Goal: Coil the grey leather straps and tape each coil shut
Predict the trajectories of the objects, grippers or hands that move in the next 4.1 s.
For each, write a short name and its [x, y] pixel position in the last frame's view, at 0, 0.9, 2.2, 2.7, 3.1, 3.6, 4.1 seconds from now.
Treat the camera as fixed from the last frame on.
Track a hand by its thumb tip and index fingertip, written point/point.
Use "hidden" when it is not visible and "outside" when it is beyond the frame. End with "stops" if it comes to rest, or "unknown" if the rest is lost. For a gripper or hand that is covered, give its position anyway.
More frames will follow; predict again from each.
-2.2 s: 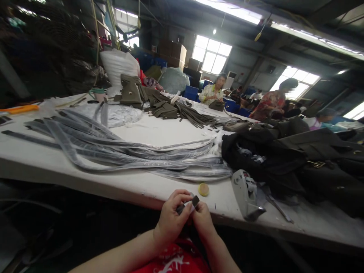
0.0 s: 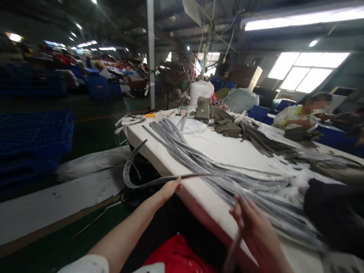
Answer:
grey leather strap in plastic sleeve: [176, 178] [210, 216] [212, 189] [212, 193] [212, 196] [210, 188] [215, 203]
left hand: [181, 174]/[184, 183] [210, 205]/[216, 225] [209, 179]/[222, 188] unknown

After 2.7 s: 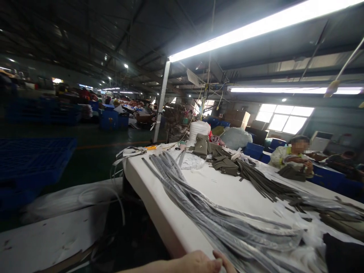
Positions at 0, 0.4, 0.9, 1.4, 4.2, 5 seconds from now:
grey leather strap in plastic sleeve: [212, 247] [212, 253] [211, 240] [216, 264] outside outside

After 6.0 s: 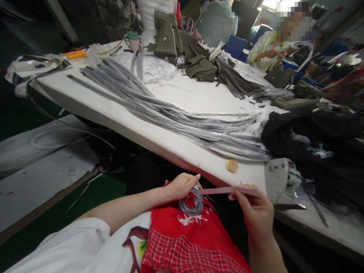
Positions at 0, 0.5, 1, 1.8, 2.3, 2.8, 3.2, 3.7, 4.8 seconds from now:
grey leather strap in plastic sleeve: [191, 202] [192, 200] [190, 202] [196, 206] [197, 208] [195, 205] [201, 201] [204, 201] [196, 201]
white paper strip: [222, 190] [207, 204] [197, 208] [205, 189] [206, 191] [204, 187] [207, 185] [209, 186] [201, 186]
left hand: [201, 176]/[201, 191] [194, 181]/[198, 173] [194, 181]/[200, 181] [205, 191]/[202, 199] [205, 197]/[202, 203] [206, 192]/[202, 199] [211, 192]/[208, 194] [213, 193]/[209, 194] [201, 186]/[203, 192]
right hand: [236, 191]/[237, 190] [215, 212]/[213, 213] [198, 209]/[196, 207] [208, 191]/[206, 196] [207, 179]/[204, 181] [261, 199]/[260, 194] [306, 219]/[303, 223] [303, 217]/[304, 224] [205, 182]/[202, 187]

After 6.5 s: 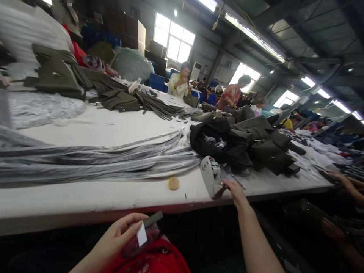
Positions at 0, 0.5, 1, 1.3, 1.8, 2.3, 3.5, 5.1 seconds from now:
grey leather strap in plastic sleeve: [140, 235] [149, 231] [145, 221] [135, 224] [131, 225] [143, 230] [149, 209] hidden
white paper strip: [142, 234] [150, 230] [152, 223] [142, 223] [137, 221] [148, 225] [161, 204] hidden
left hand: [146, 222]/[149, 221] [152, 218]/[155, 217] [149, 216]/[152, 209] [138, 217]/[142, 209] [136, 216]/[140, 208] [145, 229]/[148, 212] [121, 204]/[127, 196] outside
right hand: [223, 178]/[222, 184] [225, 195]/[226, 200] [168, 208]/[169, 213] [147, 226]/[153, 231] [137, 228]/[141, 230] [138, 223]/[141, 229] [156, 210]/[157, 201] [90, 236]/[99, 245]

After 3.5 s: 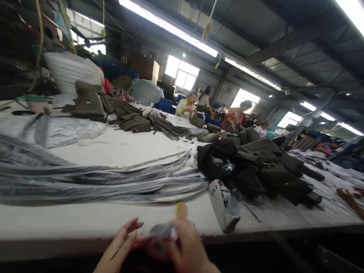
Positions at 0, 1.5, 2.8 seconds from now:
left hand: [134, 231]/[137, 222] outside outside
right hand: [168, 241]/[170, 229] [106, 267]/outside outside

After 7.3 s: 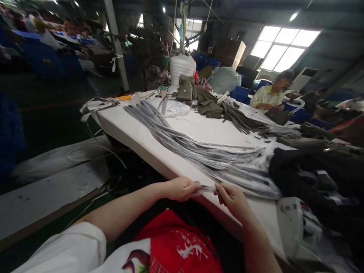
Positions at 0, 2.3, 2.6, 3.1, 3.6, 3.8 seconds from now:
grey leather strap in plastic sleeve: [202, 189] [208, 236] [203, 236] [197, 232] [195, 234] [193, 235]
white paper strip: hidden [340, 245] [233, 243] [215, 239] [206, 222] [207, 219]
left hand: [202, 187]/[191, 200] [223, 219]/[218, 228] [218, 217]/[216, 228] [210, 211]/[210, 221] [207, 217]/[209, 224] [207, 222]/[206, 226]
right hand: [218, 184]/[217, 196] outside [265, 255]/[265, 249] [238, 259]/[234, 258] [213, 216]/[211, 217] [211, 210]/[209, 218]

